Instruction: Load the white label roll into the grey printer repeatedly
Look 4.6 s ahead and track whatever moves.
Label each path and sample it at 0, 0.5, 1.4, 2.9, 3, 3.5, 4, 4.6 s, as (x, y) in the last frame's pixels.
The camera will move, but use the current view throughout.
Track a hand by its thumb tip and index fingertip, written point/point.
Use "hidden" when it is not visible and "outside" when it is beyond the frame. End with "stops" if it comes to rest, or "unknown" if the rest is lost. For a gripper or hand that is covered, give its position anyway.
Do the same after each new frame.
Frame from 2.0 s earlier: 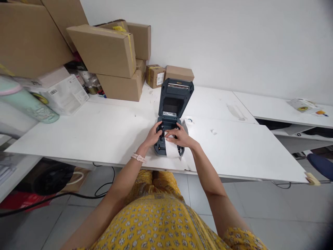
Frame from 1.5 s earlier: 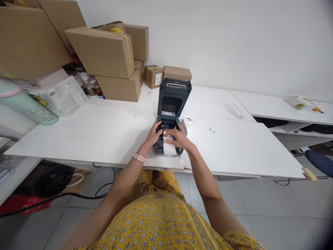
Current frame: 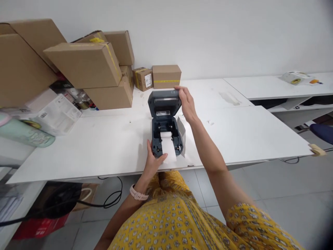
grey label printer with hinged lid: (165, 119) (167, 133) (167, 133) (168, 132) (168, 130) (165, 118) stops
left hand: (166, 152)/(147, 139) (159, 142)/(149, 134) (165, 160)/(167, 169) (153, 146)/(151, 138) (152, 147)/(151, 137) (158, 128)/(154, 120) (162, 125)/(154, 119) (160, 125)/(152, 117)
right hand: (180, 90)/(172, 88) (176, 141)/(182, 129) (177, 142)/(180, 132) (181, 143)/(180, 132) (185, 142)/(185, 129) (177, 102)/(186, 87) (174, 110)/(171, 108) (165, 135)/(160, 133)

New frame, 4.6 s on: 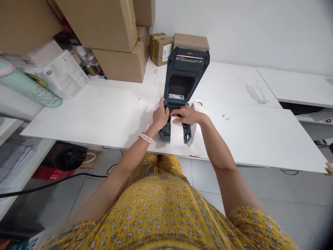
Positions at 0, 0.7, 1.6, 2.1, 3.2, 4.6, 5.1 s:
grey label printer with hinged lid: (178, 99) (178, 99) (178, 99) (178, 99) (178, 99) (176, 119) (176, 120)
small white label roll: (176, 120) (217, 121) hidden hidden (215, 122) stops
large white label roll: (198, 106) (198, 106) (199, 106) (191, 105) (172, 115) hidden hidden
left hand: (171, 108)/(164, 97) (172, 106)/(164, 97) (167, 107)/(164, 98) (166, 108)/(162, 98) (166, 108)/(162, 98) (167, 123)/(161, 115) (168, 124)/(163, 116)
right hand: (174, 121)/(169, 117) (215, 124)/(217, 117) (196, 111)/(199, 99) (191, 108)/(194, 82) (167, 119)/(163, 105) (188, 131)/(193, 120) (188, 132)/(195, 120)

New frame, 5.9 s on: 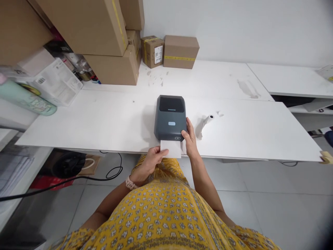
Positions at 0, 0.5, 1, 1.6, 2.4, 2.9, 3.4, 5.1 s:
grey label printer with hinged lid: (171, 119) (171, 119) (171, 118) (172, 109) (171, 99) stops
small white label roll: (209, 119) (209, 119) (209, 119) (209, 119) (209, 119) (209, 119) (209, 119) (193, 103)
large white label roll: hidden hidden hidden (169, 117) (168, 114) (220, 111) (228, 125) (224, 123)
left hand: (170, 150)/(166, 155) (151, 133)/(150, 124) (155, 132)/(153, 121) (143, 111)/(148, 101) (158, 120)/(156, 104) stops
right hand: (182, 130)/(186, 118) (170, 130)/(170, 125) (187, 134)/(188, 123) (191, 113)/(196, 95) (168, 120)/(163, 107) (215, 123)/(218, 92) (223, 129)/(230, 117) (188, 108)/(182, 96)

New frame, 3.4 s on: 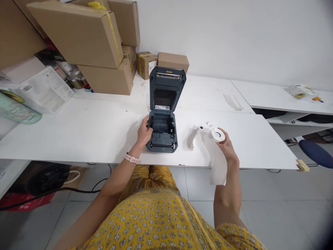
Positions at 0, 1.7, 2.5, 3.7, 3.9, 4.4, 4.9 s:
small white label roll: (199, 129) (183, 119) (160, 130) stops
right hand: (213, 140)/(218, 128) (177, 124)/(173, 111) (158, 131)/(155, 128) (159, 148)/(153, 143) (159, 150)/(153, 144) (161, 152)/(154, 149) (162, 155)/(155, 153)

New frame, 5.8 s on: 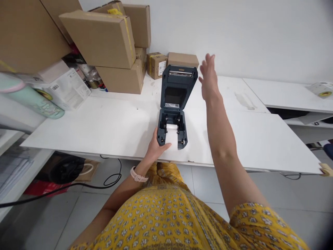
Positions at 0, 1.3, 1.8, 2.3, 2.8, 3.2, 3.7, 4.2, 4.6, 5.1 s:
grey label printer with hinged lid: (174, 108) (173, 125) (173, 125) (173, 125) (173, 125) (175, 113) (175, 106) stops
small white label roll: (172, 128) (172, 128) (172, 128) (172, 128) (172, 128) (172, 128) (172, 128) (172, 126) (173, 124) (115, 159)
left hand: (171, 143)/(157, 126) (167, 133)/(162, 124) (175, 148)/(171, 155) (169, 150)/(170, 158) (155, 133)/(157, 127) (154, 109)/(159, 104) (166, 124)/(159, 115) (162, 124)/(158, 112) (162, 124)/(156, 111) (163, 124)/(160, 113)
right hand: (215, 60)/(191, 67) (182, 135)/(192, 125) (182, 135)/(188, 125) (180, 136)/(178, 129) (180, 135)/(179, 128) (194, 108)/(201, 93) (186, 95)/(180, 89) (171, 125)/(165, 125) (175, 129)/(169, 123) (200, 134)/(195, 133)

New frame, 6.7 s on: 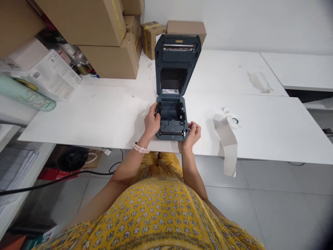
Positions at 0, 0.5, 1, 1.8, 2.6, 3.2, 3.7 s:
large white label roll: (233, 122) (233, 124) (205, 119) (169, 112) stops
left hand: (158, 115)/(157, 104) (157, 115)/(156, 104) (157, 115)/(154, 102) (156, 115)/(156, 102) (157, 114)/(160, 102) (174, 138)/(177, 125) (172, 142)/(176, 130)
right hand: (195, 126)/(193, 124) (233, 131)/(245, 119) unknown

